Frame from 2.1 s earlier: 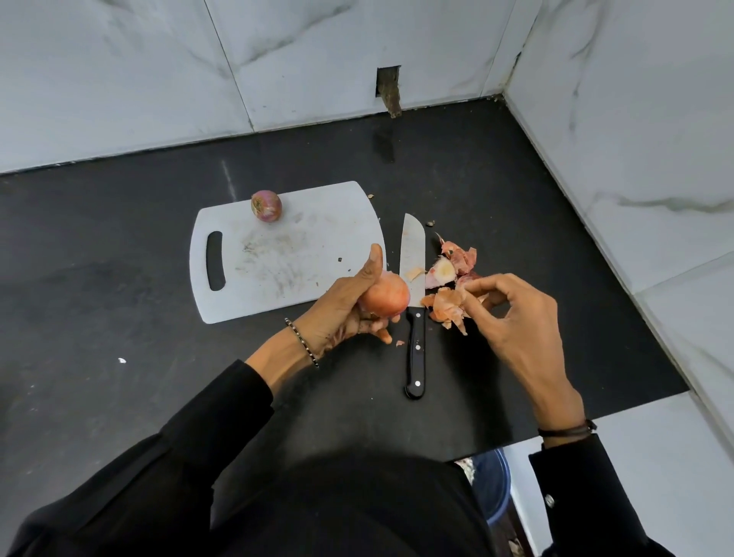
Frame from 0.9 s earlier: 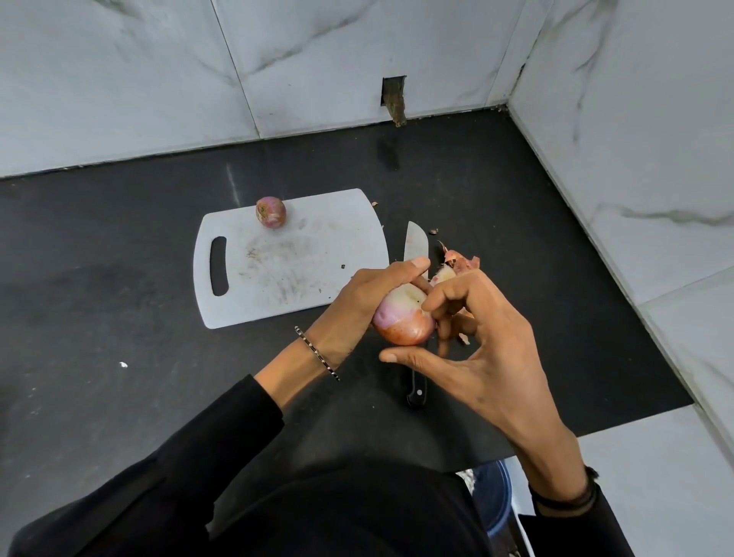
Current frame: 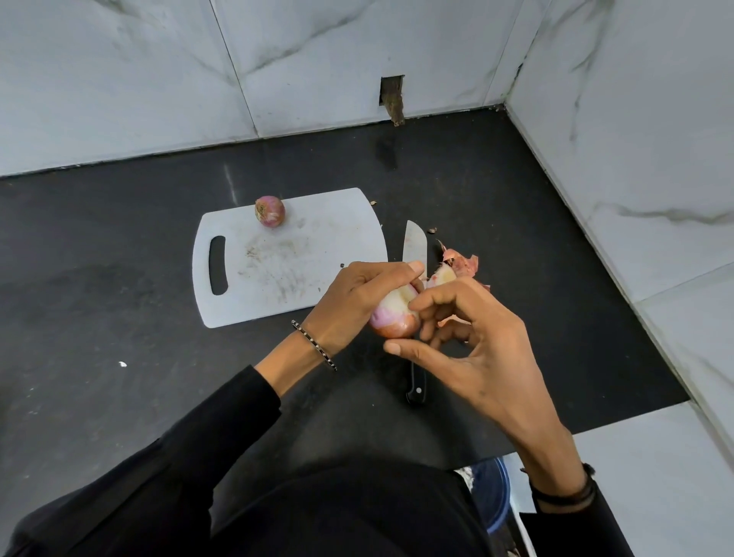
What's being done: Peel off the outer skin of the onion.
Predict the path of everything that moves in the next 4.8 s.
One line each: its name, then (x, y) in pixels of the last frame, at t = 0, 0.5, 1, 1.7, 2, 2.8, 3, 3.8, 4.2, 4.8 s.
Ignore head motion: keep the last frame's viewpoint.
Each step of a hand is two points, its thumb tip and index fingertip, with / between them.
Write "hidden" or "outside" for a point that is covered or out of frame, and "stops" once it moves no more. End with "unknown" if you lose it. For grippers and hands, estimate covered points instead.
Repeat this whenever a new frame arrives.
large red onion: (396, 312) (388, 310) (389, 315) (387, 293) (389, 295) (404, 295) (407, 305) (401, 317) (407, 309) (403, 309)
left hand: (414, 261)/(420, 298) (410, 261)/(412, 297) (414, 266)/(412, 302) (384, 249)/(394, 281) (394, 258)/(391, 277) (418, 252)/(420, 294) (415, 240)/(413, 326) (423, 258)/(418, 298) (430, 256)/(411, 298) (416, 268)/(413, 289)
right hand: (394, 347)/(413, 307) (402, 335)/(408, 320) (410, 326)/(410, 320) (447, 311)/(449, 310) (476, 299)/(474, 294) (470, 292)/(462, 285) (418, 337)/(429, 293) (393, 351)/(413, 305) (398, 341)/(434, 303) (391, 343)/(417, 298)

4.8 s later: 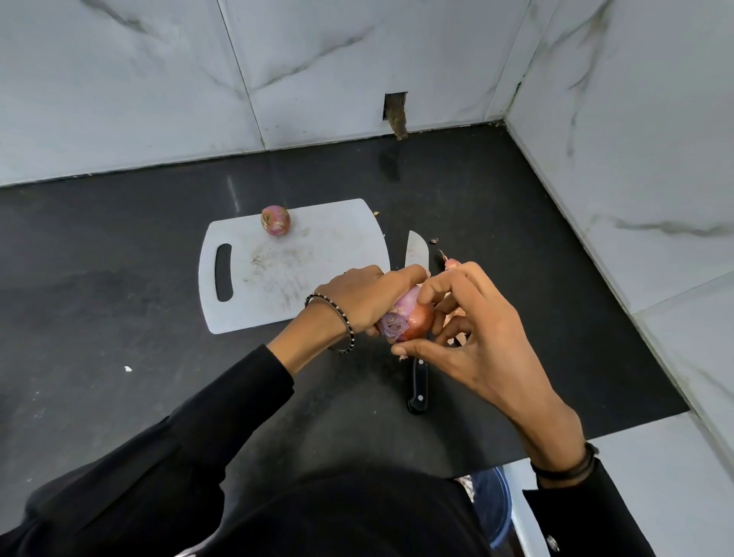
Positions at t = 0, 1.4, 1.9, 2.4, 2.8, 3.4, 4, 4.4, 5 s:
large red onion: (406, 316) (404, 326) (399, 313) (398, 327) (398, 325) (402, 319) (399, 323) (396, 336) (390, 327)
left hand: (418, 276)/(416, 297) (414, 281)/(402, 346) (411, 280)/(409, 335) (426, 299)/(428, 331) (418, 287)/(418, 330) (414, 274)/(403, 329) (414, 281)/(400, 326) (413, 287)/(393, 345) (410, 284)/(387, 340)
right hand: (395, 349)/(420, 305) (434, 339)/(427, 330) (459, 308)/(456, 306) (476, 289)/(477, 285) (483, 288)/(480, 284) (397, 354)/(420, 304) (390, 353)/(414, 310) (383, 372)/(401, 324) (382, 358)/(405, 334)

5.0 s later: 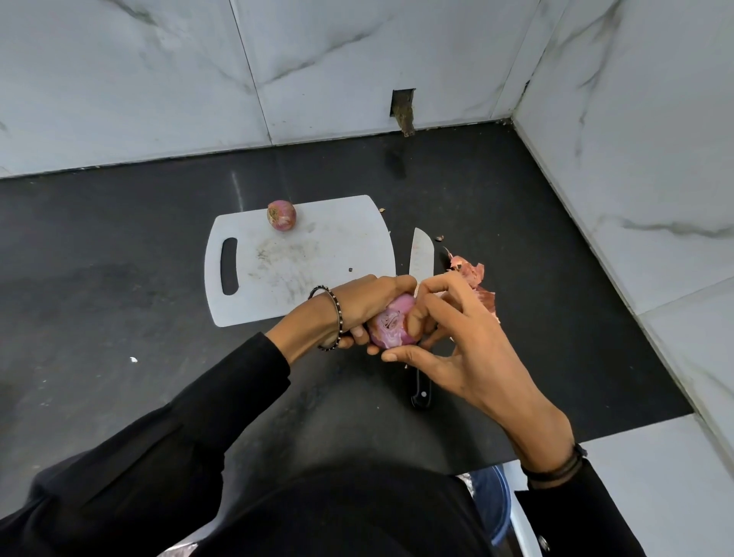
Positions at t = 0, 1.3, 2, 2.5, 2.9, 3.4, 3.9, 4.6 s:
large red onion: (395, 323) (393, 321) (395, 308) (367, 308) (371, 308) (373, 308) (385, 307) (377, 279)
left hand: (415, 280)/(392, 335) (414, 280)/(395, 338) (409, 283)/(408, 309) (377, 255)/(401, 309) (381, 254)/(399, 302) (383, 254)/(401, 301) (402, 271)/(414, 292) (375, 253)/(417, 301)
right hand: (387, 353)/(410, 329) (386, 351)/(414, 332) (449, 305)/(458, 299) (456, 307)/(468, 291) (409, 325)/(394, 302) (412, 321)/(399, 288) (462, 326)/(454, 319) (447, 309)/(452, 296)

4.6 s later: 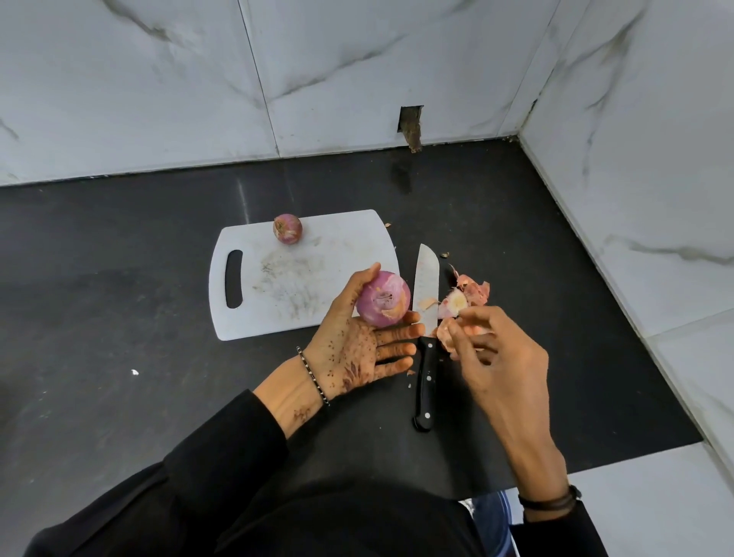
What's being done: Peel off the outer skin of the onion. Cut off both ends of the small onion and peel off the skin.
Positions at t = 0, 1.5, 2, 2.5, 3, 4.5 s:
large red onion: (383, 299) (225, 277) (226, 251) stops
small red onion: (288, 229) (288, 229) (288, 229) (288, 229) (306, 235) (353, 291)
black-handled kitchen knife: (427, 333) (427, 333) (427, 333) (427, 333) (427, 333) (383, 315)
left hand: (381, 272)/(422, 322) (261, 289)/(222, 264) (254, 265)/(216, 237) (284, 243)/(265, 212) (312, 244)/(309, 221) (368, 308)/(354, 268)
right hand: (453, 330)/(458, 316) (302, 273)/(312, 277) (290, 277)/(300, 281) (332, 290)/(338, 294) (400, 326)/(413, 333) (379, 329)/(378, 341)

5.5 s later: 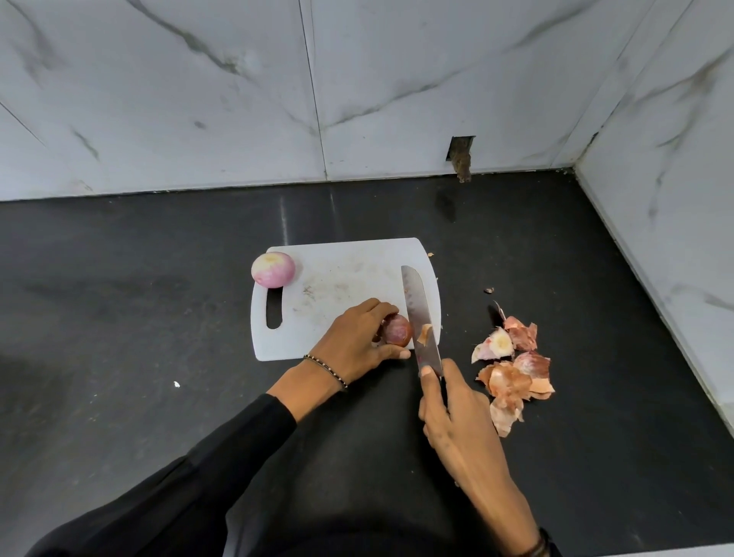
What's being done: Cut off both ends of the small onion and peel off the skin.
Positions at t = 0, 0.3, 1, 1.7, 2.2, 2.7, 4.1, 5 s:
black-handled kitchen knife: (428, 356) (427, 357) (431, 354) (424, 342) (420, 317) (419, 331) (419, 338) (417, 350)
left hand: (411, 348)/(399, 307) (414, 342)/(397, 304) (402, 335)/(402, 302) (404, 335)/(405, 306) (395, 332)/(404, 307) (399, 329)/(404, 303) (404, 342)/(396, 304) (401, 336)/(401, 306)
right hand: (423, 365)/(420, 386) (424, 372)/(427, 399) (423, 376)/(426, 397) (422, 367)/(423, 367) (418, 337)/(420, 344) (415, 354)/(419, 351) (414, 349)/(419, 350) (410, 359)/(411, 366)

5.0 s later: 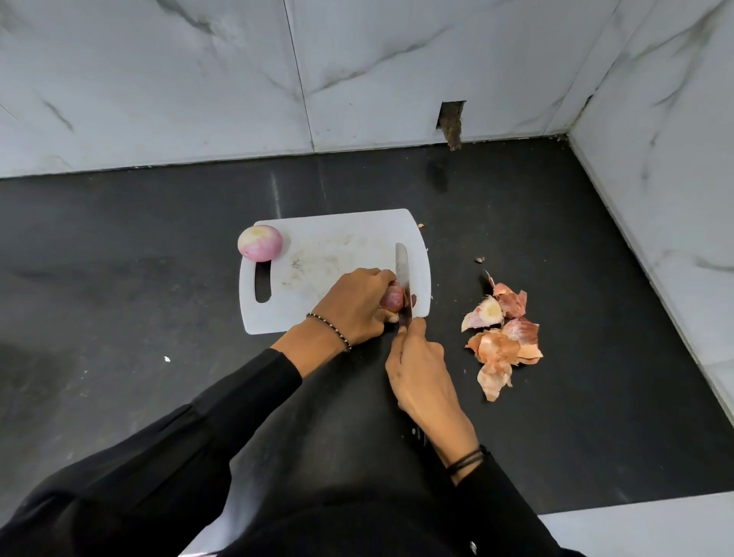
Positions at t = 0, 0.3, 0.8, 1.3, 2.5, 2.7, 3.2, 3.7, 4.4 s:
small red onion: (393, 299) (387, 297) (378, 301) (372, 300) (375, 300) (374, 301) (323, 280) (331, 283) (370, 298)
black-handled kitchen knife: (406, 319) (402, 314) (428, 308) (410, 332) (427, 354) (433, 348) (367, 345) (427, 357) (460, 352)
cut-off onion end: (413, 301) (413, 301) (436, 303) (446, 309) (446, 309) (446, 309) (446, 309) (450, 309) hidden
left hand: (391, 307)/(391, 277) (389, 310)/(387, 278) (390, 318)/(377, 283) (382, 322)/(378, 280) (384, 319)/(379, 280) (383, 319)/(380, 283) (334, 299)/(324, 265) (342, 301)/(331, 269) (381, 317)/(373, 279)
right hand: (400, 328)/(401, 336) (400, 336)/(408, 320) (426, 331)/(431, 326) (407, 339)/(413, 357) (424, 355)/(422, 379) (428, 353)/(426, 375) (365, 349)/(371, 363) (425, 357)/(423, 377) (460, 352)/(462, 376)

